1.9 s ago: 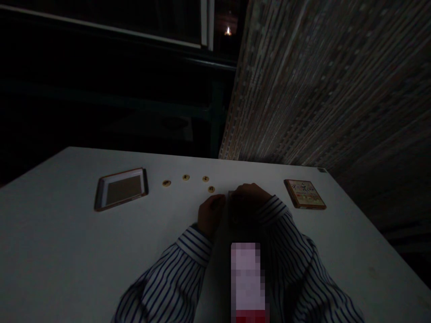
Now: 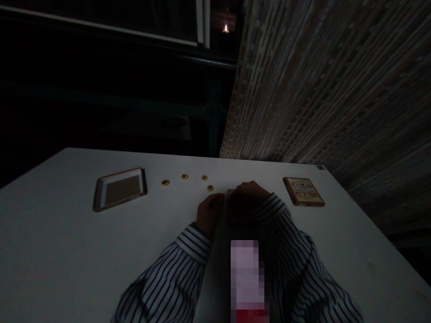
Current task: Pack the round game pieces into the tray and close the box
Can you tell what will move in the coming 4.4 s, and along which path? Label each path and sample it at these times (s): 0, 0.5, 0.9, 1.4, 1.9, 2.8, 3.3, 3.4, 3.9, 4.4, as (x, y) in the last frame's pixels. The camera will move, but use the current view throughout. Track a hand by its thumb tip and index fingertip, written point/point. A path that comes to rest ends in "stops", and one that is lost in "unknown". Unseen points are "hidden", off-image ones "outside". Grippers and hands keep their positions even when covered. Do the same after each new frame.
left hand: (224, 199)/(224, 197) (224, 199)/(224, 197) (224, 199)/(224, 197) (223, 199)/(224, 198) (211, 196)/(211, 194) (164, 191)/(163, 182) (167, 186)/(166, 179) (167, 187)/(167, 179) (166, 185)/(166, 178) (174, 185)/(173, 175)
right hand: (235, 199)/(236, 199) (238, 190)/(236, 190) (246, 179)/(242, 177) (245, 178)/(240, 175) (240, 182)/(234, 180) (205, 187)/(205, 190) (185, 188)/(187, 192) (183, 189)/(186, 191) (185, 188)/(187, 189) (194, 183)/(191, 178)

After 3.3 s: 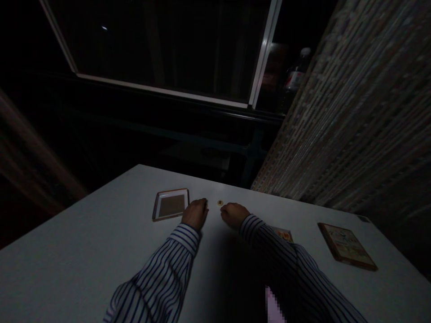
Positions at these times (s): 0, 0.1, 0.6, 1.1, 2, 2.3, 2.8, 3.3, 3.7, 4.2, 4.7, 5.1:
round wooden game piece: (205, 201) (205, 201) (206, 201) (213, 207) (249, 221) (257, 225) (260, 227) (262, 227) (261, 227) (262, 226) (271, 221) (273, 224)
left hand: (208, 208)/(207, 201) (208, 209)/(207, 201) (207, 207)/(207, 200) (217, 209)/(216, 199) (252, 223)/(245, 216) (260, 226)/(255, 220) (261, 224)/(258, 220) (261, 227)/(259, 223) (260, 227)/(259, 223) (260, 228)/(258, 224) (260, 232)/(259, 228) (261, 234)/(260, 229)
right hand: (224, 213)/(224, 217) (222, 214)/(222, 216) (224, 213)/(224, 214) (235, 210)/(231, 205) (267, 219)/(261, 211) (275, 221)/(269, 213) (277, 224)/(270, 216) (268, 231)/(263, 221) (262, 231)/(258, 225) (263, 232)/(259, 227) (271, 228)/(267, 219) (271, 228)/(268, 222)

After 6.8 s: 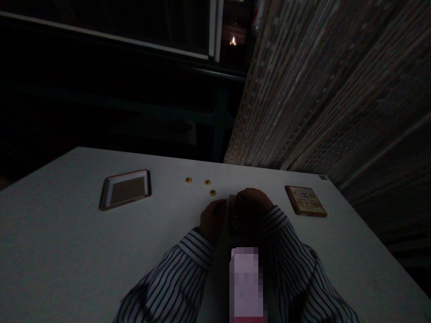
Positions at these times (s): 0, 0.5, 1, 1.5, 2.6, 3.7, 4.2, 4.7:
right hand: (238, 200)/(241, 200) (240, 200)/(240, 199) (237, 200)/(239, 202) (236, 202)/(238, 202) (236, 201)/(238, 201) (243, 193)/(239, 190) (249, 201)/(245, 195) (256, 200)/(252, 194)

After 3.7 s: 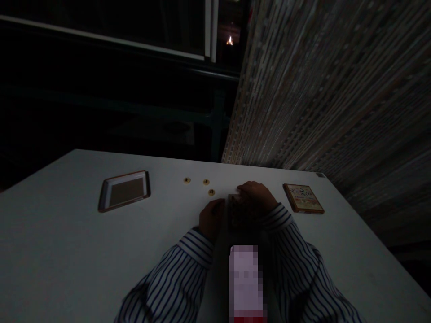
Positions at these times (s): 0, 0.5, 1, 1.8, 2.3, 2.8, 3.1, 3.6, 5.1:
round wooden game piece: (206, 182) (206, 182) (206, 182) (206, 182) (206, 182) (204, 182) (204, 182) (212, 178) (241, 185)
left hand: (223, 205)/(224, 202) (223, 205)/(224, 202) (222, 208)/(221, 204) (207, 191)/(205, 187) (203, 186)/(206, 178) (205, 184)/(208, 179) (205, 183)/(208, 178) (212, 180)/(213, 172) (243, 183)/(244, 183)
right hand: (241, 192)/(237, 189) (248, 200)/(244, 194) (254, 199)/(250, 193) (251, 195)/(248, 191) (228, 183)/(224, 183) (214, 182)/(209, 180) (213, 184)/(208, 183) (220, 179)/(211, 178) (244, 189)/(240, 184)

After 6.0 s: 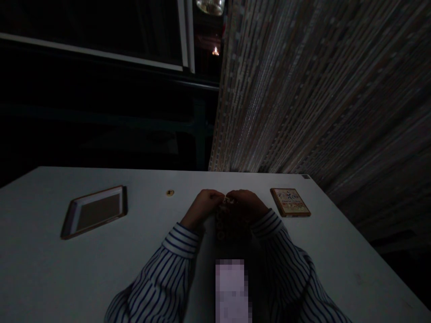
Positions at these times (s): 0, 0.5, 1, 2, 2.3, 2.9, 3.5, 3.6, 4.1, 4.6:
left hand: (224, 198)/(226, 200) (216, 200)/(218, 205) (218, 205)/(220, 208) stops
right hand: (227, 205)/(227, 199) (230, 207)/(230, 203) (230, 207)/(232, 207) stops

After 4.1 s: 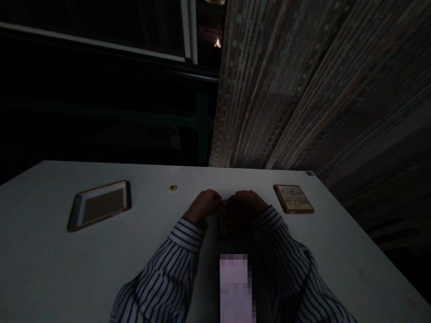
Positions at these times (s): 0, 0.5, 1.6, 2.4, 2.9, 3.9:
right hand: (232, 205)/(233, 204) (233, 205)/(233, 204) (233, 203)/(232, 202) (241, 192)/(238, 191) stops

